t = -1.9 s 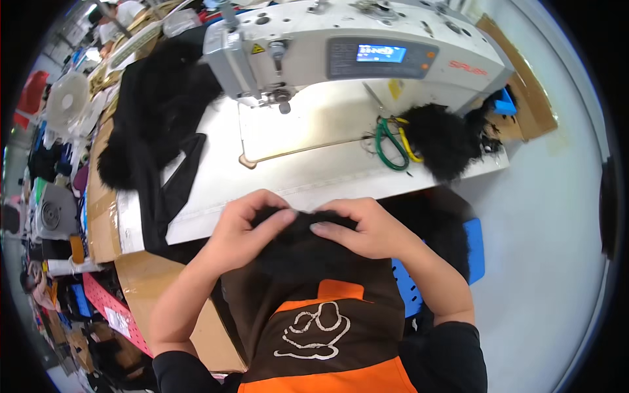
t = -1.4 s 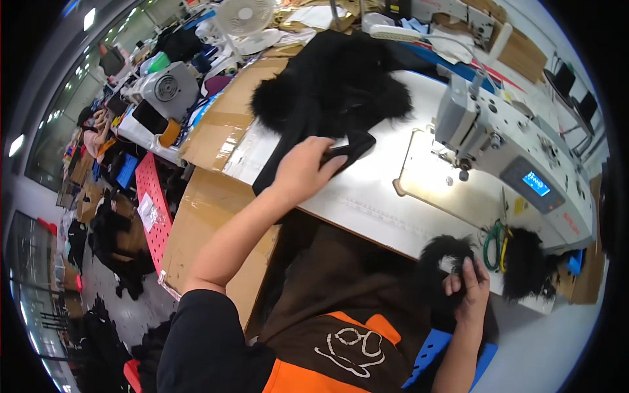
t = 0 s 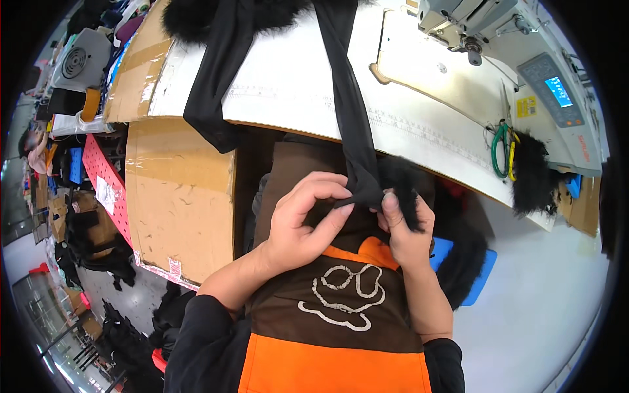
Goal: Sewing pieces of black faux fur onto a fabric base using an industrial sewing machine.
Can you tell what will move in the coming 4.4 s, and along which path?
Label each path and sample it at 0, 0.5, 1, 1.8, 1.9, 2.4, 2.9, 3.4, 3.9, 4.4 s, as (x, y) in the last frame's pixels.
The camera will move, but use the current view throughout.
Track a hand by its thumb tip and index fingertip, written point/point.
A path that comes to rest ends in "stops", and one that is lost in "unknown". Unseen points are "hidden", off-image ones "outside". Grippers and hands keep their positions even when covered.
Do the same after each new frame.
black faux fur ring: (403, 189) (394, 197) (386, 190) (356, 214) (348, 217) (361, 189) (445, 103) (382, 106) (404, 105) (383, 131)
black fur-trimmed garment: (280, 22) (283, 17) (293, 15) (262, 12) (255, 13) outside outside outside outside outside
left hand: (350, 213)/(347, 198) (335, 200)/(341, 181) (351, 197)/(347, 191) (301, 172)/(322, 191) (300, 180)/(325, 179) (271, 129)/(286, 109) (384, 113)/(382, 96) (357, 136)/(394, 111) (384, 124)/(393, 119) (356, 89)/(375, 71)
right hand: (387, 195)/(380, 196) (369, 206)/(379, 182) (364, 205)/(374, 179) (351, 232)/(354, 225) (346, 233)/(349, 225) (376, 202)/(350, 202) (477, 111)/(466, 99) (402, 144)/(400, 128) (401, 165)/(401, 149) (395, 187)/(389, 174)

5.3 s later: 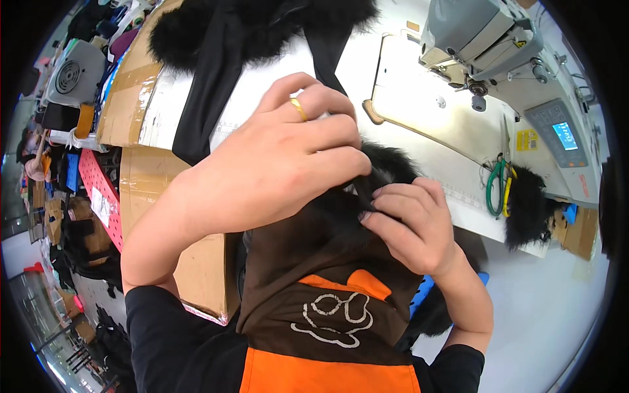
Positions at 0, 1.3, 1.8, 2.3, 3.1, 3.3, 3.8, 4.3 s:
black faux fur ring: (366, 189) (379, 188) (371, 196) (369, 110) (400, 108) (400, 103) (398, 72) (400, 75)
black fur-trimmed garment: (260, 37) (272, 35) (279, 23) (285, 9) (287, 0) stops
left hand: (327, 170)/(353, 164) (344, 202)/(357, 193) (332, 232)/(344, 223) (336, 161)/(348, 148) (369, 114)/(386, 101) (379, 103)/(390, 97) (383, 107)/(398, 98) (378, 111)/(396, 103)
right hand: (378, 223)/(373, 214) (384, 213)/(383, 190) (379, 242)/(380, 226) (392, 160)/(386, 145) (415, 131)/(412, 119) (419, 132)/(417, 118) (428, 126)/(417, 103) (431, 134)/(420, 110)

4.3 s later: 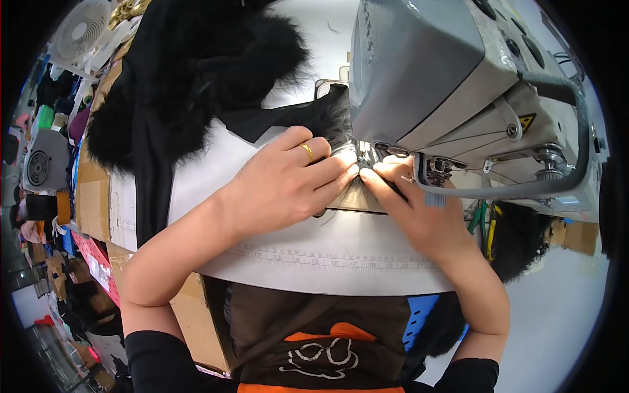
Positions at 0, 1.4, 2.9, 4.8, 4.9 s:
black faux fur ring: (344, 133) (345, 120) (343, 113) (356, 117) (355, 112)
left hand: (323, 188)/(343, 173) (321, 167)/(332, 158) (322, 159)/(324, 156) (341, 167)/(352, 158) (344, 167)/(354, 156)
right hand: (392, 196)/(374, 172) (403, 176)/(386, 165) (408, 172)/(387, 154) (396, 178)/(373, 164) (395, 178)/(372, 163)

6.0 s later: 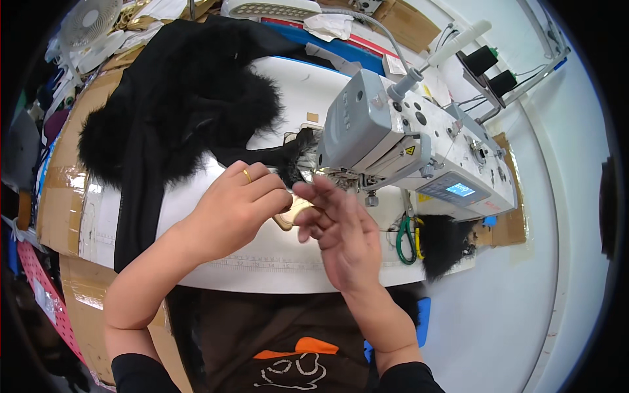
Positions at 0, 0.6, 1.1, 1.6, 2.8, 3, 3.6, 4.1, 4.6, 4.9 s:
black faux fur ring: (301, 159) (301, 159) (301, 159) (301, 159) (301, 159) (301, 159) (301, 159) (301, 159) (315, 173) (320, 181)
black fur-trimmed garment: (179, 108) (179, 108) (179, 108) (179, 108) (179, 108) (179, 108) (179, 108) (179, 108) (173, 140) (180, 151)
green and yellow scissors: (409, 228) (409, 228) (409, 228) (409, 228) (409, 228) (409, 232) (399, 258) (405, 236) (402, 221) (402, 221)
left hand: (276, 208)/(281, 205) (279, 215)/(278, 210) (280, 219)/(279, 214) (281, 219)/(278, 214) (319, 239)/(338, 229) (319, 237)/(334, 230) (322, 226)/(330, 220) (321, 211)/(323, 206) (312, 184)/(311, 182) (309, 184)/(309, 181)
right hand: (350, 194)/(315, 182) (335, 188)/(317, 201) (329, 177)/(316, 194) (316, 177)/(307, 193) (389, 263)/(389, 264) (414, 249)/(421, 233) (395, 272)/(401, 240) (399, 246)/(409, 225) (338, 209)/(329, 191) (337, 195)/(334, 185)

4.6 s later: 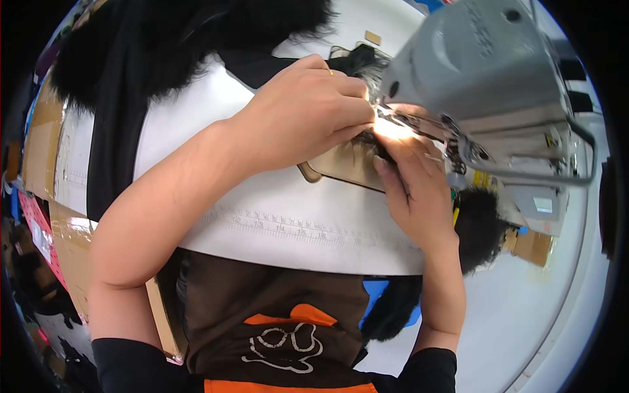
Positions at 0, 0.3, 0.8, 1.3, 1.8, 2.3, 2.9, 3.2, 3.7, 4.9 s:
black faux fur ring: (369, 108) (372, 121) (383, 119) (379, 120) (376, 117) (376, 121) (376, 120) (357, 108) (356, 117) (356, 139)
black fur-trimmed garment: (172, 44) (181, 58) (185, 63) (184, 62) (182, 60) (183, 52) (189, 31) (194, 7) (192, 6) (199, 0)
left hand: (361, 123)/(360, 119) (354, 121)/(357, 117) (346, 119)/(341, 125) (342, 116)/(343, 123) (344, 115)/(346, 122) (351, 119)/(345, 120) (348, 139)/(365, 131) (340, 188)/(352, 179) (317, 118)/(323, 112) (318, 153)/(320, 151)
right hand: (385, 164)/(381, 138) (387, 145)/(386, 130) (393, 146)/(393, 132) (394, 147)/(393, 132) (392, 144)/(391, 130) (385, 131)/(389, 119) (380, 165)/(385, 163) (380, 175)/(387, 158) (378, 157)/(371, 133) (366, 175)/(356, 152)

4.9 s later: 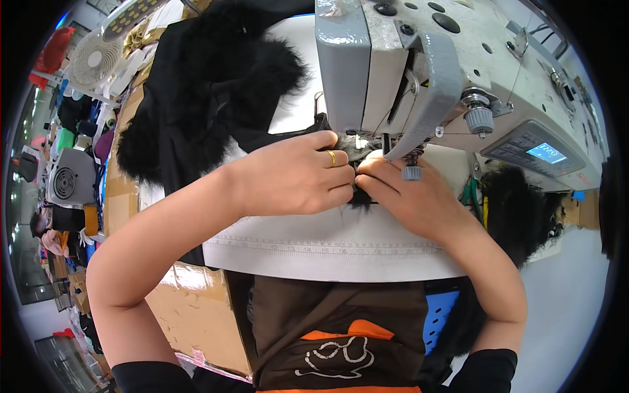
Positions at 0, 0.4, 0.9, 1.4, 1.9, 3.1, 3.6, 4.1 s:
black faux fur ring: (356, 165) (355, 169) (353, 161) (349, 170) (351, 151) (354, 148) stops
left hand: (328, 186)/(328, 184) (323, 189)/(331, 181) (315, 164)/(322, 157) (317, 186)/(323, 177) (323, 150)/(327, 149) (315, 162)/(318, 152) (319, 161)/(317, 160) (321, 161)/(318, 163)
right hand: (382, 192)/(364, 176) (380, 198)/(364, 187) (389, 180)/(373, 165) (386, 203)/(365, 184) (389, 179)/(381, 164) (390, 164)/(389, 156) (397, 165)/(398, 162) (393, 161)/(407, 171)

